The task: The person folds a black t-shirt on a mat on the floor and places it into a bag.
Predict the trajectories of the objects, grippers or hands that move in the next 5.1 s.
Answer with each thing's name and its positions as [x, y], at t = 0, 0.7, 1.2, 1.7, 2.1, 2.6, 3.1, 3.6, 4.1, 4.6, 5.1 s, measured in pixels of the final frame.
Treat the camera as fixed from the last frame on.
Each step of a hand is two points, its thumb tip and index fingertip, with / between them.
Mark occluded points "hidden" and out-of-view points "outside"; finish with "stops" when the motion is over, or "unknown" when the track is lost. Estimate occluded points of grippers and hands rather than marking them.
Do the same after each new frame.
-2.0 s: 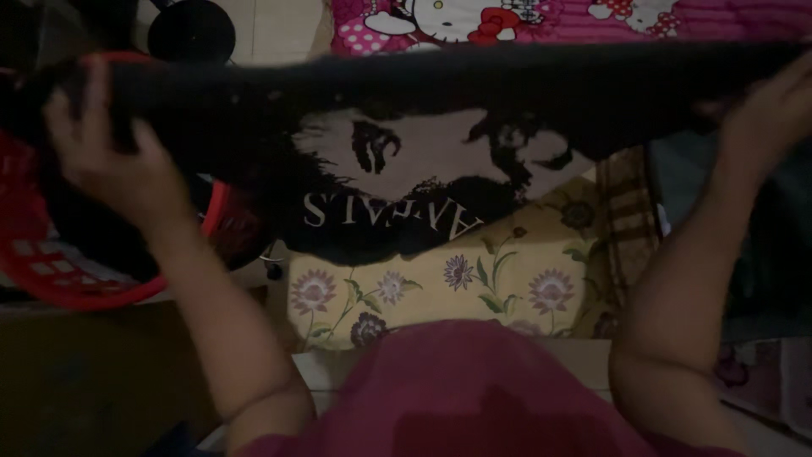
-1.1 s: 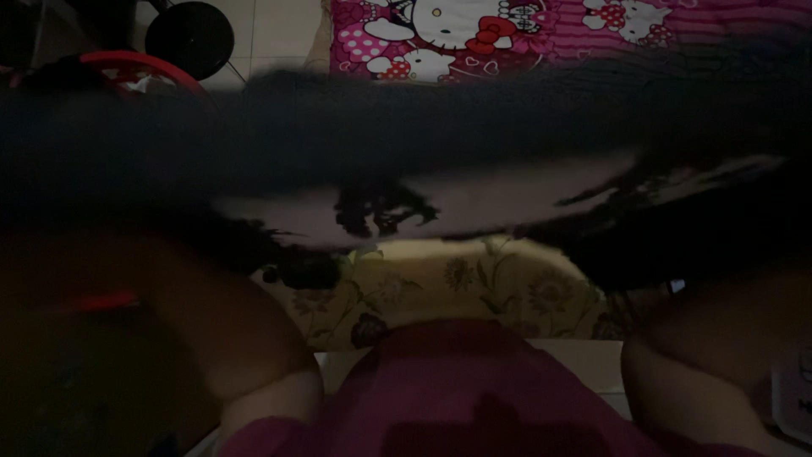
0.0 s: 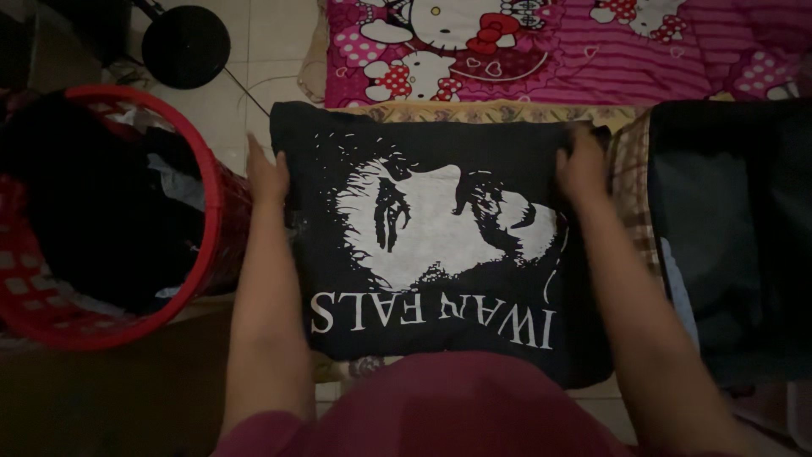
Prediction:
black printed t-shirt: [439, 236] [434, 230] [445, 243] [444, 245] [443, 245] [434, 268] [434, 281] [442, 278] stops
left hand: [281, 156]/[250, 134] [271, 208]/[265, 204] [289, 141]/[265, 120] [272, 139]/[256, 133] [272, 132]/[274, 125] [246, 209]/[253, 194] [250, 257]/[260, 234] [261, 202]/[270, 217] [259, 221]/[264, 222] [269, 213]/[272, 198] [271, 196]/[275, 203]
right hand: [562, 153]/[573, 127] [577, 206]/[590, 194] [568, 142]/[591, 119] [614, 125]/[619, 113] [564, 149]/[558, 132] [606, 198]/[598, 181] [591, 253]/[607, 234] [384, 222]/[385, 204] [348, 238]/[354, 224] [404, 218]/[404, 204] [587, 199]/[587, 195]

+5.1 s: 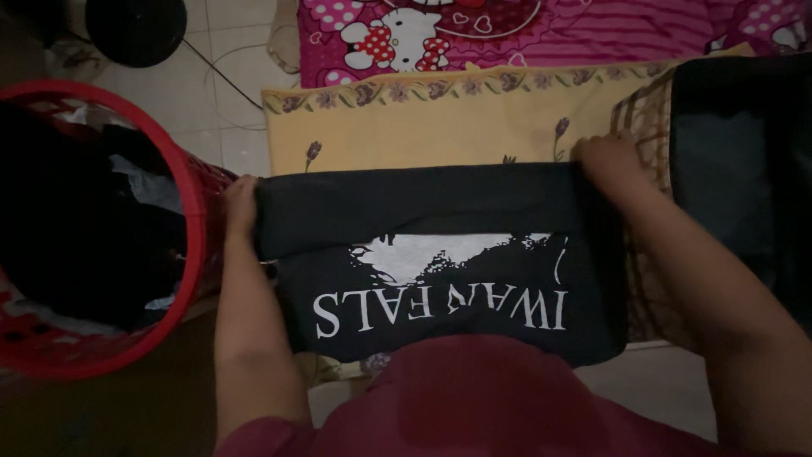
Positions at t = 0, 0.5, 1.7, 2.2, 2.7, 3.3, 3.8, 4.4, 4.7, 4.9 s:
black printed t-shirt: [441, 254] [432, 242] [444, 210] [438, 194] [433, 201] [435, 204] [449, 202] [444, 198] [438, 168] [431, 153]
left hand: [256, 178]/[261, 185] [224, 153]/[221, 155] [551, 144]/[549, 133] [553, 132]/[547, 125] [546, 160]/[569, 130] [439, 180]/[441, 164] [297, 278]/[270, 293] [249, 264]/[242, 260] [223, 203]/[212, 205] [222, 151]/[229, 152]
right hand: [587, 158]/[586, 155] [603, 141]/[591, 136] [554, 174]/[570, 153] [546, 126]/[561, 105] [588, 143]/[597, 130] [577, 170]/[592, 141] [577, 303]/[580, 274] [647, 229]/[645, 215] [660, 154]/[657, 151] [628, 121]/[635, 107]

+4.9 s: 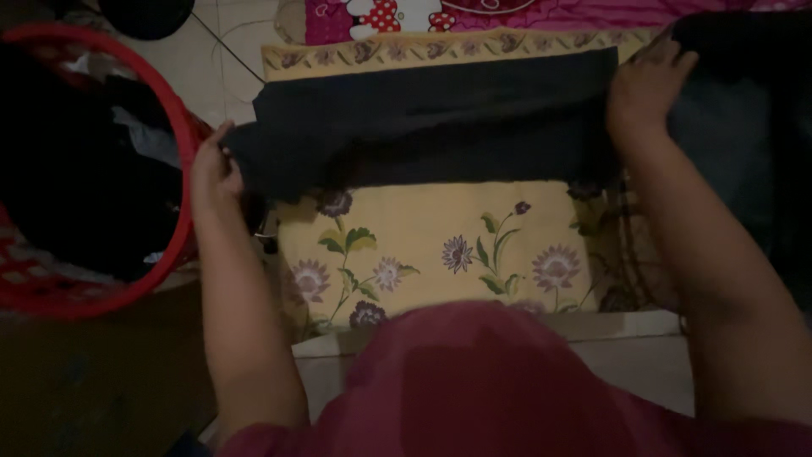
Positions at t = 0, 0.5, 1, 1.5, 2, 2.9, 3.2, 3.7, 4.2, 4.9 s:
left hand: [223, 126]/[230, 127] [228, 140]/[231, 138] [252, 182]/[247, 180] [247, 179]/[234, 175] [274, 163]/[270, 146] [244, 111]/[240, 101] [272, 145]/[241, 115] [275, 171]/[268, 152] [268, 172]/[259, 179] [470, 199]/[487, 174]
right hand: [633, 99]/[640, 84] [589, 107]/[590, 90] [588, 161]/[600, 142] [364, 154]/[362, 150] [358, 128]/[354, 129] [347, 128]/[354, 114] [352, 145]/[367, 111] [347, 149]/[363, 109] [508, 129]/[510, 108] [627, 48]/[632, 51]

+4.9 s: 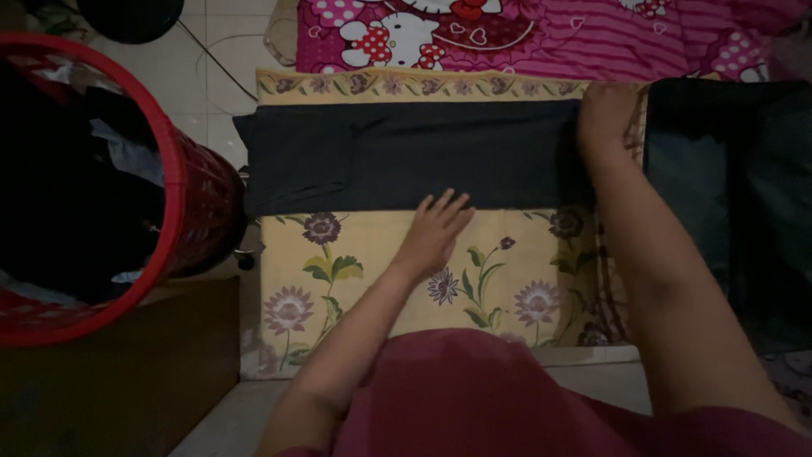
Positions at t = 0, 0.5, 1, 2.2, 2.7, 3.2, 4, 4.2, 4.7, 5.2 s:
black printed t-shirt: [425, 156] [420, 155] [416, 155] [484, 149] [545, 202] [540, 214] [423, 199] [415, 194] stops
left hand: [451, 233]/[468, 210] [471, 237]/[492, 205] [489, 239]/[508, 194] [279, 152]/[303, 127] [274, 176]/[311, 147] [332, 161]/[323, 139] [357, 168]/[335, 159] [339, 165]/[319, 157] [311, 166]/[307, 159] [359, 159]/[345, 126]
right hand: [600, 96]/[604, 98] [574, 125]/[596, 72] [571, 145]/[612, 89] [685, 147]/[762, 55] [714, 216]/[773, 169] [683, 209]/[777, 153] [495, 166]/[502, 143] [502, 162]/[503, 151] [492, 154]/[489, 145] [463, 183]/[476, 151]

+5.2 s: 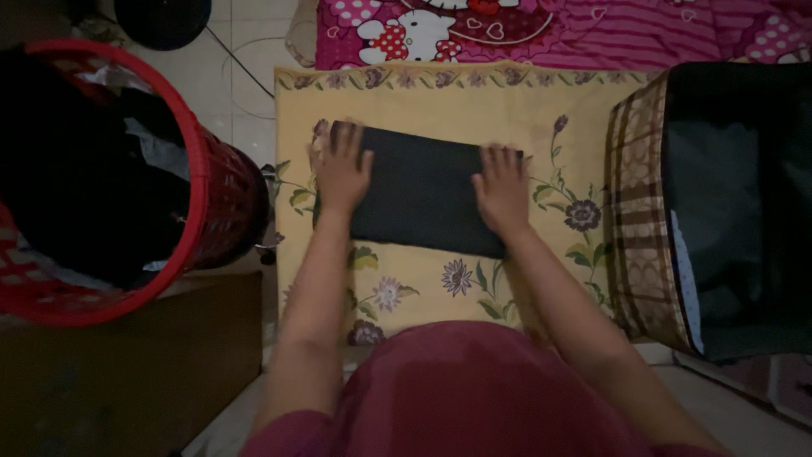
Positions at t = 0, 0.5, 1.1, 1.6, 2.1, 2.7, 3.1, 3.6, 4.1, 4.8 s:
black printed t-shirt: [421, 190] [424, 191] [420, 189] [422, 220] [449, 201] [474, 215] [489, 157] [475, 162] [484, 185] [488, 189]
left hand: [371, 154]/[357, 122] [405, 198]/[388, 163] [429, 211]/[399, 197] [389, 187]/[407, 175] [335, 186]/[346, 162] [387, 191]/[385, 190] [404, 208]/[390, 196] [409, 199]/[398, 201] [431, 262]/[412, 250] [432, 275]/[446, 259]
right hand: [474, 177]/[487, 145] [457, 223]/[479, 183] [501, 185]/[513, 182] [465, 285]/[439, 266] [567, 220]/[557, 202] [553, 183]/[572, 182] [592, 107]/[614, 84] [483, 222]/[495, 226] [526, 261]/[547, 251] [518, 284]/[515, 269]

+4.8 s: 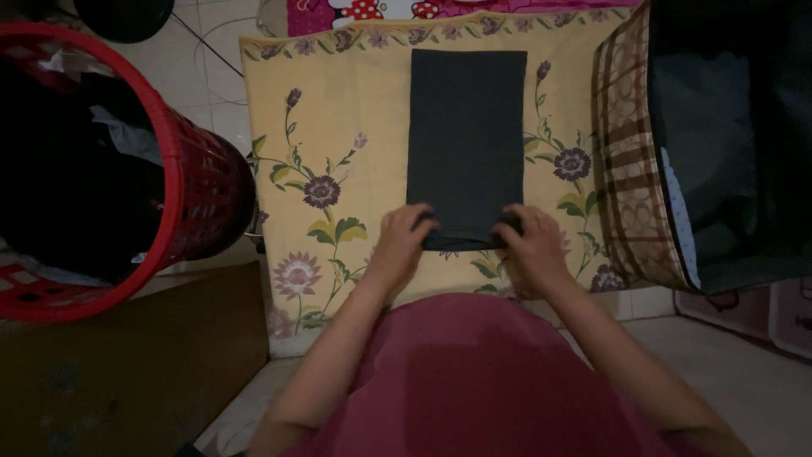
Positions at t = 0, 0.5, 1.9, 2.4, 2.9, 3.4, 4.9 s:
black printed t-shirt: [466, 150] [466, 149] [461, 138] [464, 140] [463, 130] [463, 120] [467, 116]
left hand: [417, 243]/[429, 225] [438, 243]/[442, 227] [422, 198]/[431, 174] [427, 223]/[431, 200] [427, 190]/[424, 179] [422, 160]/[408, 153] [468, 176]/[460, 144]
right hand: [505, 244]/[500, 229] [500, 248]/[489, 224] [490, 194]/[502, 181] [485, 226]/[481, 197] [491, 205]/[494, 183] [491, 151]/[506, 151] [505, 104]/[507, 87]

